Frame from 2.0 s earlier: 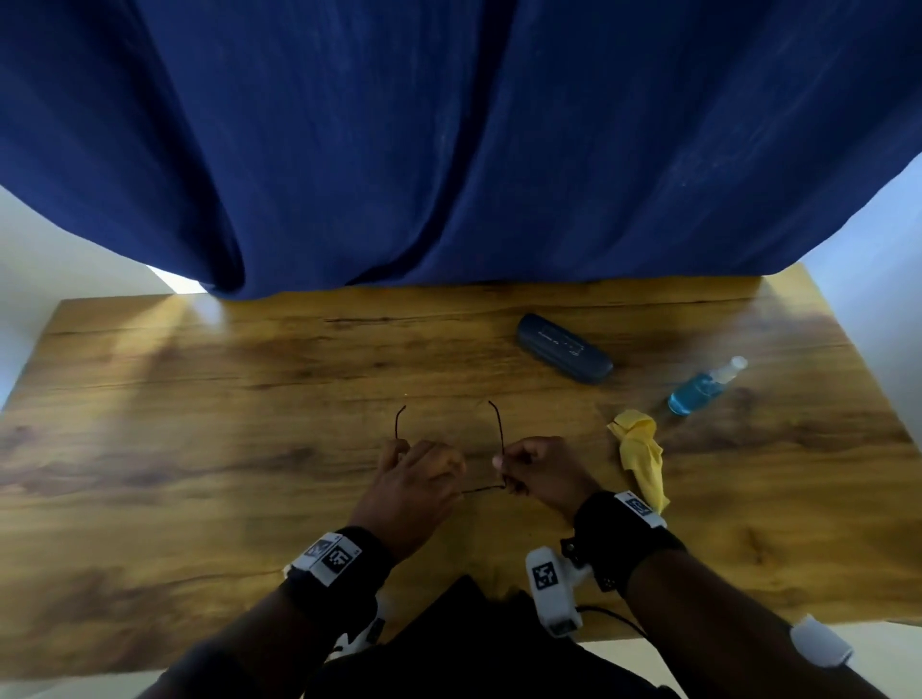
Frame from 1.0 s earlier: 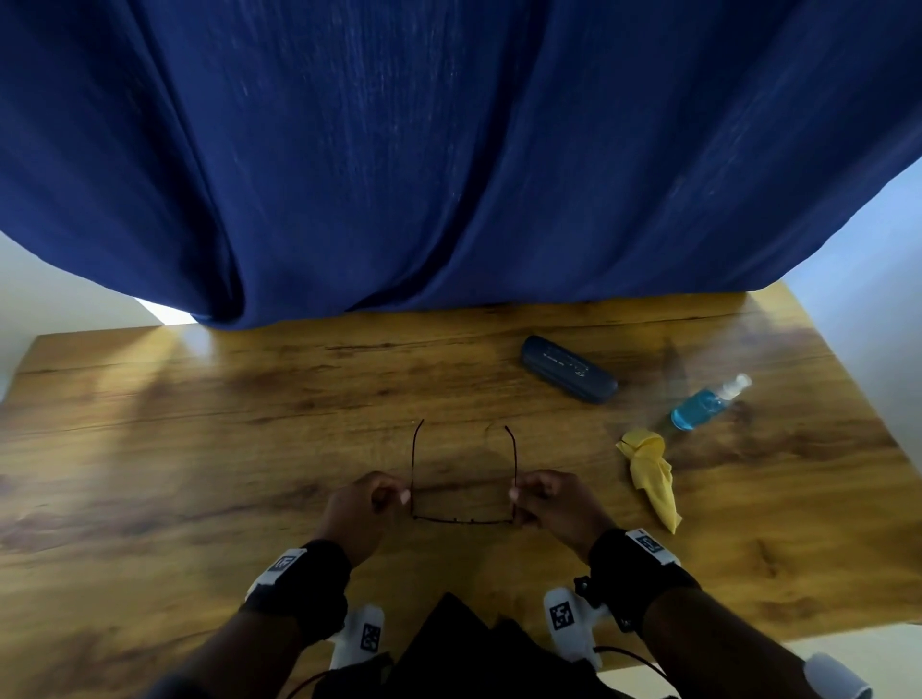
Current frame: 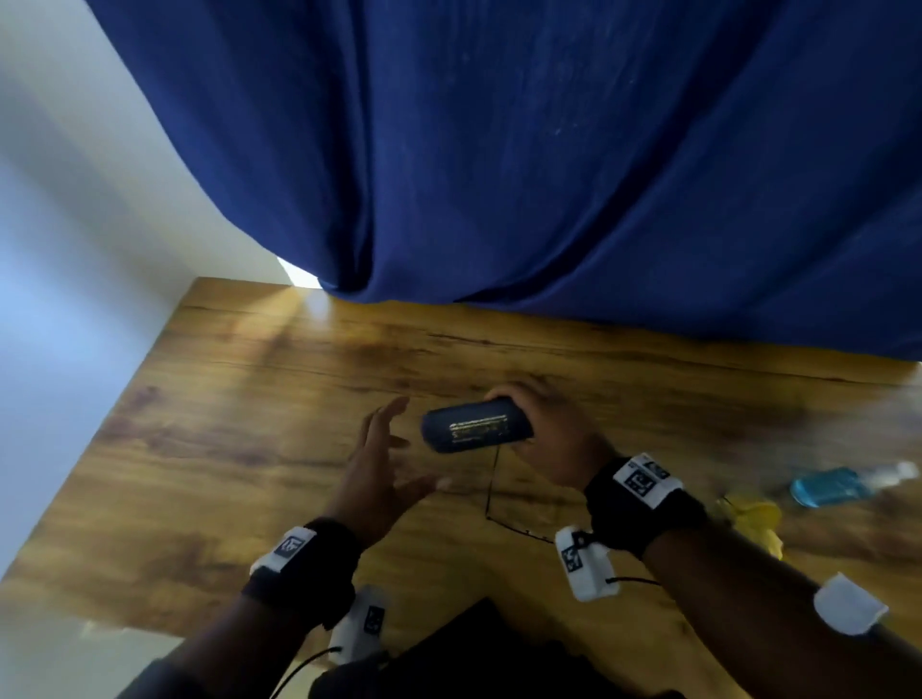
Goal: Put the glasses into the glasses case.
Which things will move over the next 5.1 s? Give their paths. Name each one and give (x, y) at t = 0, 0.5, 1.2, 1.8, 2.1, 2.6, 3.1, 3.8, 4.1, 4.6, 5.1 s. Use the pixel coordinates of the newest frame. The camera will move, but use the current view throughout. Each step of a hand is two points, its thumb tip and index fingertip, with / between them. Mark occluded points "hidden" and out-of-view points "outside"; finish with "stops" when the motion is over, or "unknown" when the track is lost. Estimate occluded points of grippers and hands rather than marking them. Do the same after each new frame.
thin-framed eyeglasses: (524, 527) (524, 527) (524, 527) (524, 527) (524, 527) (547, 533) (614, 431) (614, 428) (596, 438) (493, 424) (481, 422)
dark blue glasses case: (477, 424) (391, 459) (353, 454) (368, 467) (374, 466) (411, 480) (411, 480) (411, 480) (411, 480) (411, 480) (385, 467)
left hand: (445, 476)/(405, 401) (368, 466)/(379, 475) (371, 485)/(379, 423) (359, 482)/(356, 411) (363, 461)/(342, 406) (493, 490)/(482, 494) (520, 401)/(519, 384) (498, 384)/(514, 371) (492, 397)/(504, 384) (322, 453)/(279, 438) (351, 440)/(349, 441)
right hand: (511, 444)/(489, 400) (434, 448)/(397, 411) (381, 473)/(379, 428) (411, 408)/(410, 410) (527, 413)/(522, 409) (582, 528)/(593, 541) (652, 417)/(670, 404) (651, 421)/(649, 411) (635, 430)/(632, 428) (572, 428)/(563, 424) (569, 431)/(555, 429)

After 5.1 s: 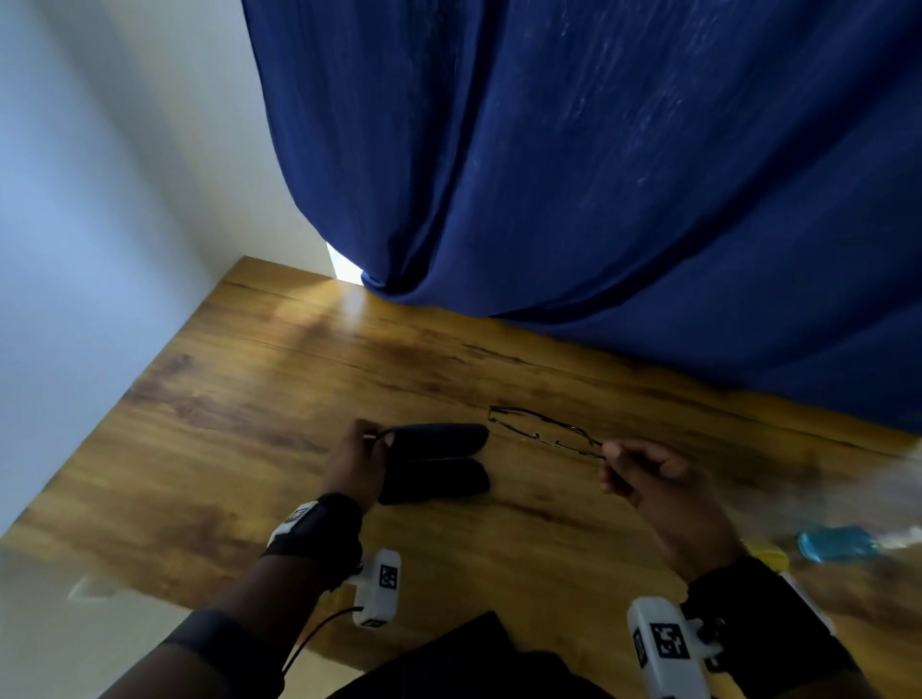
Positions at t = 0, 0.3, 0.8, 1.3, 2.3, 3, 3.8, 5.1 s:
thin-framed eyeglasses: (546, 431) (624, 464) (713, 533) (750, 567) (844, 596) (860, 599) (853, 559) hidden
dark blue glasses case: (434, 463) (520, 439) (632, 473) (650, 489) (653, 460) (654, 448) (652, 429) (664, 492)
left hand: (387, 434)/(382, 435) (457, 392)/(453, 394) (540, 406)/(544, 405) (547, 408)/(560, 419) (536, 387)/(559, 381) (528, 378)/(552, 372) (537, 369)/(555, 361) (618, 513)/(652, 475)
right hand: (612, 453)/(598, 450) (651, 463)/(637, 465) (670, 482)/(664, 496) (668, 463)/(668, 486) (695, 464)/(677, 418) (669, 522)/(685, 424) (645, 506)/(733, 368) (637, 520)/(645, 448)

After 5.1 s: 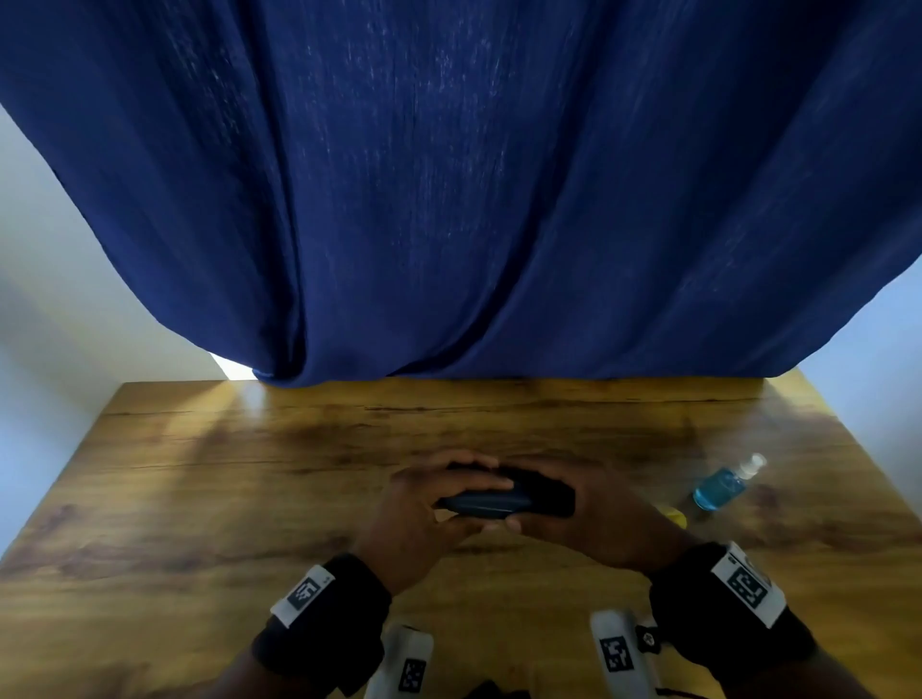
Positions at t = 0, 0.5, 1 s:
dark blue glasses case: (504, 491) (567, 486) (596, 440)
left hand: (495, 523)/(510, 479) (513, 500)/(515, 460) (487, 479)/(490, 452)
right hand: (507, 524)/(496, 458) (583, 498)/(569, 462) (616, 444)/(604, 416)

